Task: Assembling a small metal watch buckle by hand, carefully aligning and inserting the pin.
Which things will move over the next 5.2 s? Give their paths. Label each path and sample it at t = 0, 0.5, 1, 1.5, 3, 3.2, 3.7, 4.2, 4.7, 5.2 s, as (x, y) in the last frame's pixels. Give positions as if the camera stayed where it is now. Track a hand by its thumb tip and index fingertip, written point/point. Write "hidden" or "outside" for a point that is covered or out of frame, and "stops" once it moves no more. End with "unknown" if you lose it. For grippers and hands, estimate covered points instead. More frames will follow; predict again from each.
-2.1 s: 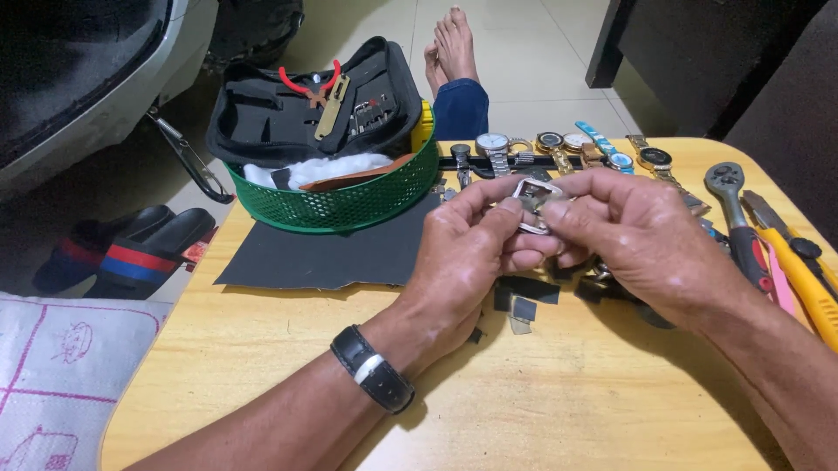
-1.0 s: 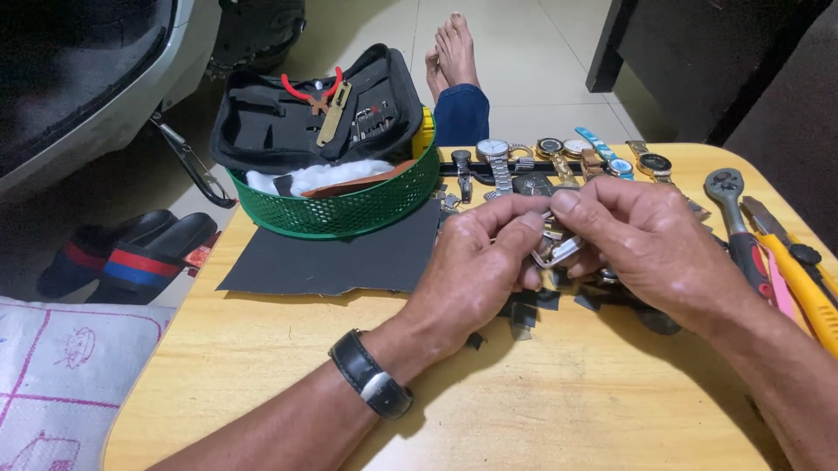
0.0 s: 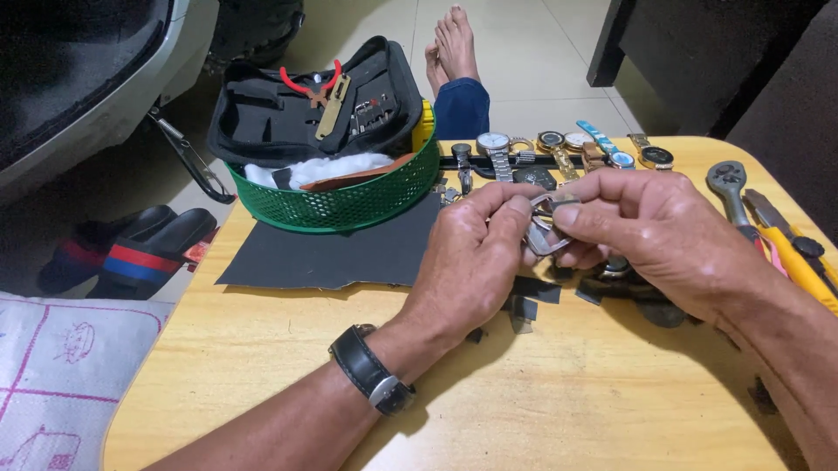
square silver metal watch frame: (547, 225) (541, 220) (528, 193) (557, 232) (536, 221) (521, 208) (531, 206) (531, 205) (543, 215) (542, 212)
small dark sandpaper piece: (562, 200) (553, 195) (559, 189) (565, 182) (550, 196) (557, 195) (574, 192) (560, 186) stops
left hand: (521, 208)/(543, 194) (521, 201)/(535, 191) (508, 207)/(527, 190) (532, 222)/(555, 213) (517, 209)/(540, 215) (504, 199)/(520, 207) (540, 225)/(545, 198) (538, 225)/(542, 210) (547, 241)/(554, 220) (547, 237)/(551, 220)
right hand: (568, 222)/(556, 223) (568, 208)/(554, 210) (595, 170)/(583, 181) (569, 205)/(572, 227) (569, 206)/(560, 219) (589, 179)/(587, 193) (564, 209)/(572, 228) (571, 205)/(557, 200) (572, 206)/(551, 198) (575, 194)/(551, 193)

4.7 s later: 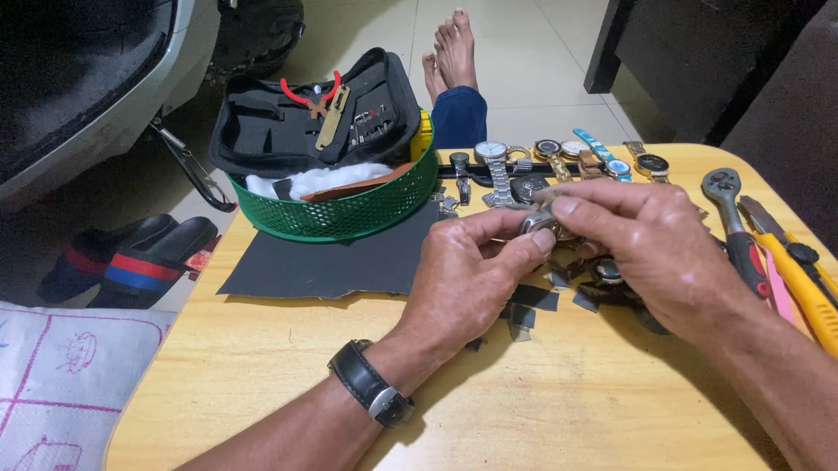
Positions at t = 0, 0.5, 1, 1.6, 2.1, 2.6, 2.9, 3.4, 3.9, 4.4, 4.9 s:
square silver metal watch frame: (538, 222) (538, 219) (531, 224) (528, 226) (536, 216) (545, 221) (546, 221) (547, 215) (544, 215) (547, 222) (549, 238)
small dark sandpaper piece: (546, 198) (550, 193) (535, 200) (531, 199) (550, 186) (535, 196) (541, 194) (554, 179) (561, 175) (562, 191) (547, 203)
left hand: (542, 248)/(549, 227) (543, 244)/(546, 227) (546, 246)/(546, 226) (543, 249)/(538, 235) (562, 256)/(557, 242) (560, 245)/(570, 259) (559, 245)/(563, 265) (561, 244)/(572, 227) (546, 231)/(562, 210) (538, 221)/(553, 219) (535, 230)/(563, 232)
right hand: (567, 213)/(547, 204) (570, 202)/(546, 200) (554, 204)/(539, 197) (545, 212)/(534, 203) (566, 192)/(552, 184) (560, 203)/(544, 198) (561, 199)/(544, 195) (570, 192)/(556, 175) (581, 179)/(562, 176) (577, 194)/(569, 182) (564, 205)/(562, 196)

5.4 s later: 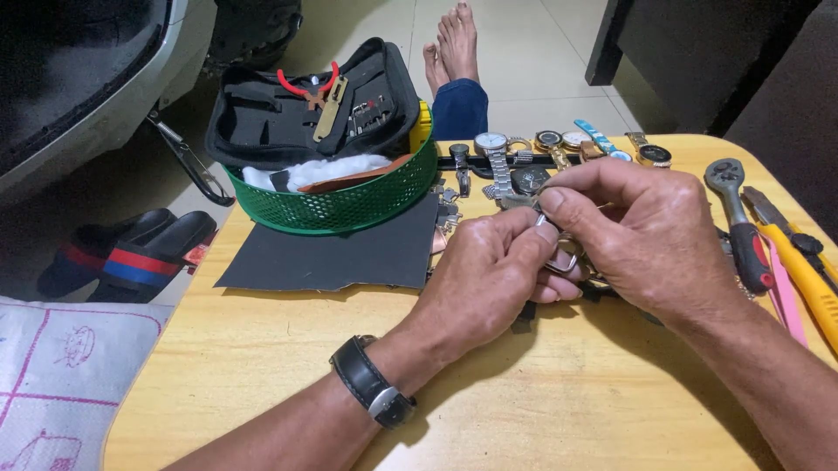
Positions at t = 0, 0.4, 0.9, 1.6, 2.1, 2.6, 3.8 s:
square silver metal watch frame: (557, 245) (546, 237) (549, 242) (532, 222) (538, 222) (512, 195) (516, 182)
left hand: (552, 232)/(570, 252) (538, 225)/(559, 242) (542, 231)/(559, 254) (526, 212)/(546, 218) (531, 216)/(551, 221) (501, 195)/(524, 198) (520, 202)/(523, 197)
right hand: (555, 206)/(552, 201) (566, 205)/(563, 197) (560, 208)/(558, 205) (569, 201)/(570, 199) (569, 198)/(567, 188) (556, 204)/(552, 204) (550, 212)/(551, 195)

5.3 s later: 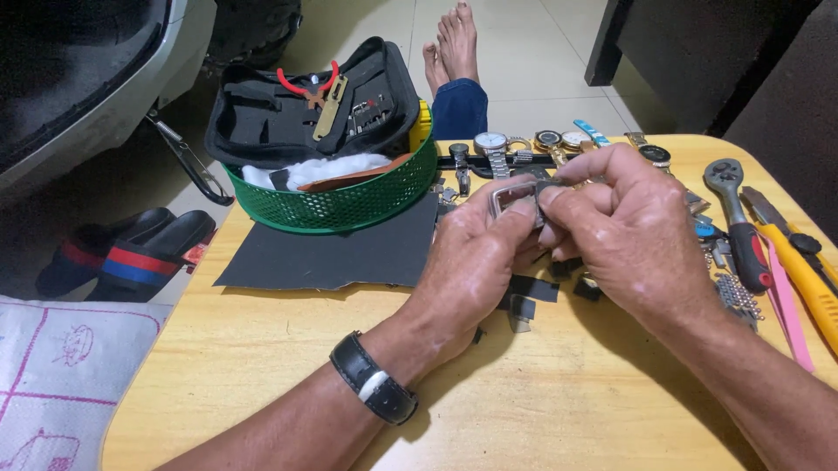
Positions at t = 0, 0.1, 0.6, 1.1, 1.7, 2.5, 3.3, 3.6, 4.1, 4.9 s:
square silver metal watch frame: (517, 207) (515, 213) (512, 209) (515, 215) (509, 205) (519, 219) (517, 215) (531, 211) (561, 235) (533, 205)
left hand: (529, 211)/(546, 185) (522, 211)/(538, 187) (521, 208)/(543, 207) (521, 209)/(546, 212) (490, 175)/(532, 203) (513, 193)/(529, 208) (508, 188)/(524, 193) (519, 192)/(544, 180) (551, 224)/(533, 154) (527, 199)/(522, 201)
right hand: (555, 199)/(561, 180) (550, 209)/(551, 195) (550, 211)/(552, 195) (552, 209)/(556, 198) (553, 203)/(537, 186) (554, 199)/(552, 189) (558, 192)/(547, 183) (568, 184)/(557, 187) (570, 187)/(566, 214) (565, 194)/(546, 205)

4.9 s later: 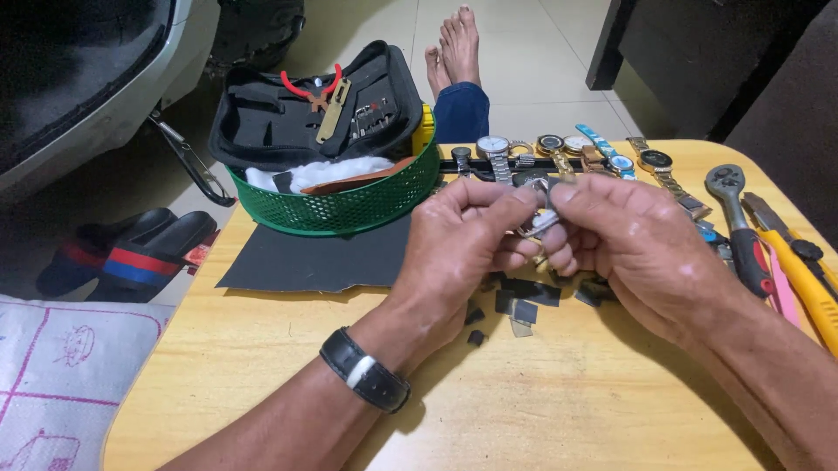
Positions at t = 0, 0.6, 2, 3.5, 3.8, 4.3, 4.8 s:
small dark sandpaper piece: (555, 188) (539, 206) (550, 199) (541, 210) (564, 185) (549, 201) (542, 203)
left hand: (530, 202)/(525, 204) (519, 199)/(504, 171) (520, 210)/(527, 210) (521, 211)/(501, 167) (531, 218)/(524, 179) (523, 215)/(519, 176) (525, 215)/(517, 175)
right hand: (568, 197)/(549, 208) (546, 221)/(526, 201) (563, 205)/(550, 170) (554, 212)/(546, 163) (565, 200)/(552, 175) (564, 200)/(551, 157) (562, 204)/(547, 164)

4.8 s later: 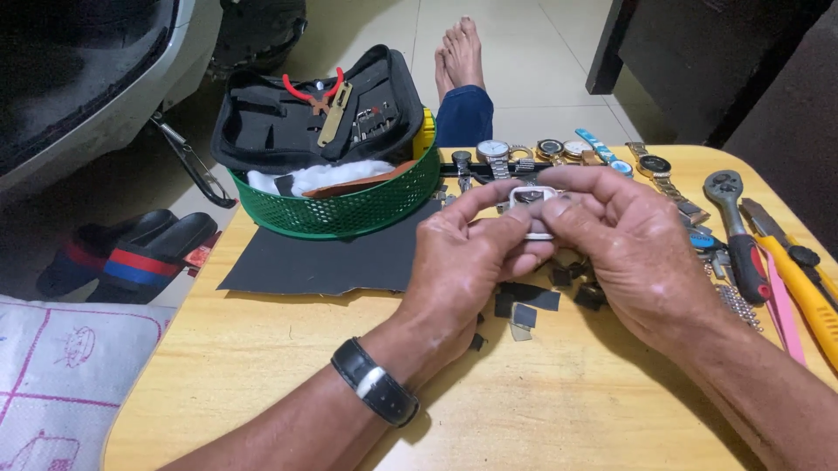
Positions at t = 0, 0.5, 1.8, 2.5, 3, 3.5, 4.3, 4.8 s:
square silver metal watch frame: (533, 213) (549, 218) (548, 223) (533, 216) (531, 213) (530, 205) (530, 207) (526, 198)
small dark sandpaper piece: (541, 208) hidden (564, 191) hidden hidden (539, 189) (532, 202) (528, 211)
left hand: (524, 220)/(516, 180) (539, 223)/(530, 188) (540, 224)/(546, 208) (527, 219)/(529, 205) (519, 214)/(514, 195) (519, 218)/(515, 187) (521, 218)/(510, 185) (511, 214)/(504, 180)
right hand: (561, 209)/(546, 170) (577, 181)/(561, 179) (559, 205)/(549, 191) (564, 203)/(546, 175) (565, 194)/(554, 191) (559, 200)/(553, 213) (561, 203)/(550, 186) (546, 224)/(549, 183)

